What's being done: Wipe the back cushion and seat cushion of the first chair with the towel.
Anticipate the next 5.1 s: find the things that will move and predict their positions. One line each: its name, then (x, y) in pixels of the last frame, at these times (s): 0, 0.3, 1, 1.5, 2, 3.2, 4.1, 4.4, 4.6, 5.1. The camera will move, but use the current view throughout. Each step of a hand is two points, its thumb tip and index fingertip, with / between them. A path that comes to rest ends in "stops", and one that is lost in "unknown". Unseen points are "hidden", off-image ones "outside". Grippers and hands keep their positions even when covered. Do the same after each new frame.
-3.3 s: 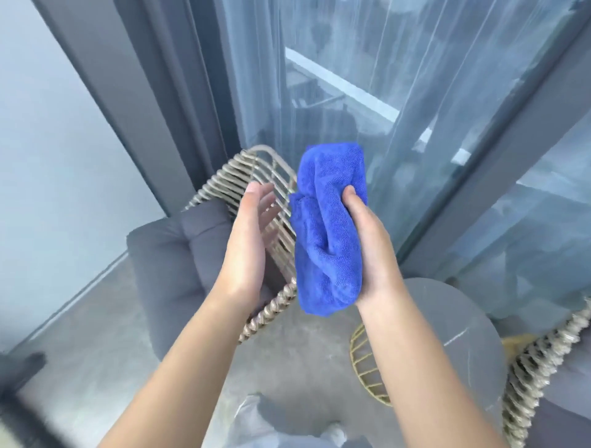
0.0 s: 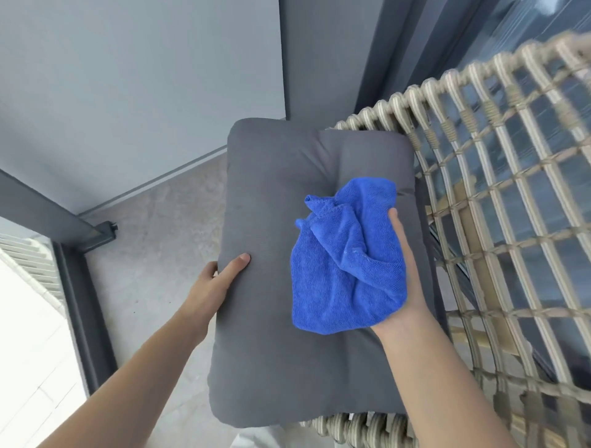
blue towel: hidden (455, 227) outside outside outside outside (550, 65) (512, 149) (503, 93) (490, 97)
gray tufted back cushion: (309, 272) (350, 263) outside (534, 262) (503, 244) (484, 260) (495, 251) stops
left hand: (250, 255)/(241, 265) (312, 237)/(296, 248) outside (575, 242)/(515, 207) (420, 240)/(425, 254) (390, 250)/(387, 266) (467, 226)/(420, 189) (468, 223)/(422, 190) (467, 224)/(422, 191) (459, 229)/(419, 195)

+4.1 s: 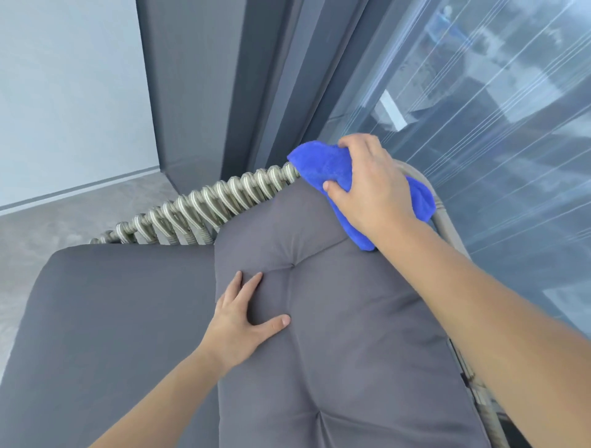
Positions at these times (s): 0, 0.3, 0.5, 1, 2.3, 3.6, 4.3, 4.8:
blue towel: (342, 180) (326, 241) (318, 193) (310, 193) (344, 365) (352, 211) (396, 352) outside
left hand: (291, 317)/(261, 270) (289, 317)/(264, 270) (289, 317)/(264, 271) (290, 315)/(263, 274) (276, 391)/(255, 324) (289, 401)/(262, 330) stops
right hand: (328, 182)/(340, 148) (333, 281)/(309, 251) (325, 207)/(304, 182) (301, 205)/(294, 187) (329, 409)/(306, 387) (357, 239)/(341, 198) (428, 382)/(384, 327) outside/(369, 437)

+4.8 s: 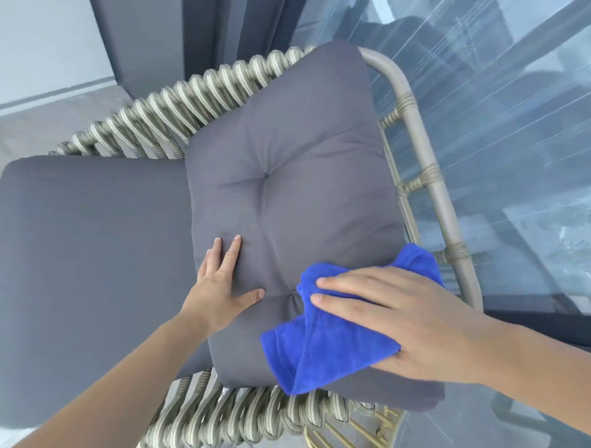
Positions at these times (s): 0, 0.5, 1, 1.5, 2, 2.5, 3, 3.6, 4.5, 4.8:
blue towel: (337, 328) (220, 141) (199, 124) (191, 148) (190, 199) (203, 271) (220, 344) (198, 158) (214, 211) (225, 251)
left hand: (263, 289)/(236, 233) (252, 289)/(227, 234) (226, 273)/(202, 222) (203, 256)/(184, 229) (172, 278)/(157, 261) (167, 336)/(148, 304) (167, 354)/(149, 307) (151, 352)/(148, 305) (143, 356)/(148, 304) (144, 360)/(149, 305)
right hand: (347, 344)/(318, 291) (216, 155)/(196, 126) (186, 141)/(182, 102) (179, 172)/(177, 154) (185, 225)/(179, 212) (196, 304)/(190, 293) (227, 382)/(217, 370) (192, 171)/(177, 160) (217, 235)/(190, 216) (239, 285)/(209, 267)

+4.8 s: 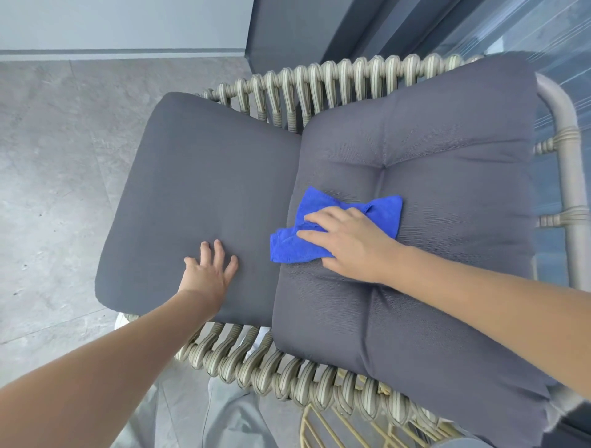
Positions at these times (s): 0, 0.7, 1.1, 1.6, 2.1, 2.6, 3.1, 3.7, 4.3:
blue towel: (328, 224) (320, 320) (332, 258) (536, 172) (541, 210) (422, 118) (100, 45) (146, 114) (193, 29)
gray tufted back cushion: (416, 236) (416, 236) (416, 236) (416, 236) (414, 242) (327, 153) (211, 175) (195, 202) (264, 197)
left hand: (215, 296)/(233, 250) (218, 301)/(234, 251) (264, 270)/(251, 252) (411, 223)/(401, 194) (479, 198)/(437, 165) (314, 95)/(339, 142) (103, 100)/(156, 129) (38, 133)/(82, 172) (168, 150)/(172, 167)
right hand: (330, 260)/(308, 235) (324, 356)/(299, 341) (347, 288)/(318, 265) (537, 197)/(545, 151) (533, 214)/(565, 182) (408, 155)/(441, 83) (104, 78)/outside (141, 132)/(163, 88) (196, 51)/(200, 2)

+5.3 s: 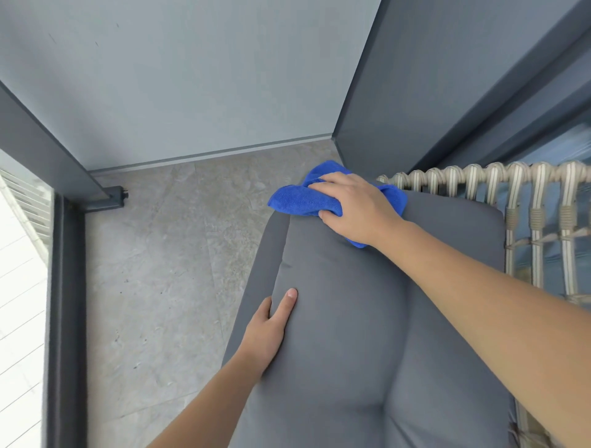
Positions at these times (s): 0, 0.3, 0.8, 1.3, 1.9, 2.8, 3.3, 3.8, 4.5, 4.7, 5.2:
blue towel: (325, 197) (323, 220) (312, 286) (305, 371) outside (417, 212) (405, 197) (403, 220) (401, 267) (402, 285) (395, 340)
gray tufted back cushion: (383, 328) (384, 337) (393, 348) (399, 358) (395, 350) (387, 354) stops
left hand: (294, 290)/(297, 300) (280, 307)/(289, 314) (265, 355)/(276, 368) (227, 393)/(260, 392) (254, 425)/(256, 426) (330, 317)/(278, 296) (321, 311)/(272, 291) (322, 312)/(273, 293) (323, 318)/(274, 297) (323, 320)/(274, 299) (318, 322)/(273, 298)
right hand: (323, 212)/(310, 189) (319, 238)/(307, 212) (312, 311)/(293, 284) (307, 405)/(281, 373) outside (430, 225)/(423, 192) (399, 206)/(399, 194) (399, 236)/(393, 208) (397, 295)/(390, 261) (400, 311)/(390, 275) (398, 377)/(383, 335)

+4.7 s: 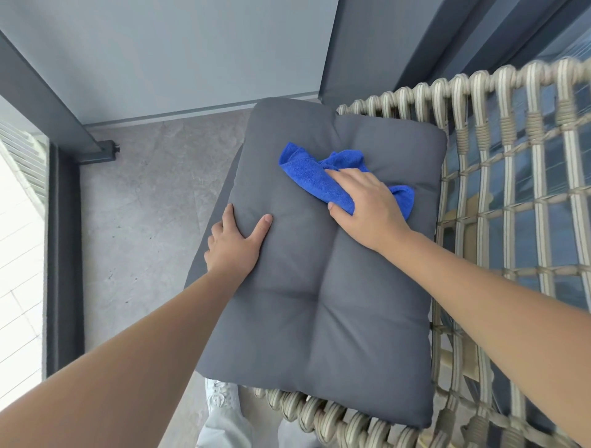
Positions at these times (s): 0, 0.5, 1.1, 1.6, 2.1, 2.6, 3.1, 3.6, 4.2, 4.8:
blue towel: (337, 181) (325, 225) (300, 320) (294, 362) (383, 160) (406, 119) (396, 140) (388, 180) (388, 218) (392, 282)
right hand: (333, 203)/(328, 175) (326, 255)/(316, 222) (311, 355)/(285, 319) (312, 391)/(278, 365) (399, 179)/(383, 151) (405, 128)/(403, 111) (400, 164)/(397, 138) (397, 207)/(388, 178) (398, 246)/(391, 215) (400, 321)/(398, 283)

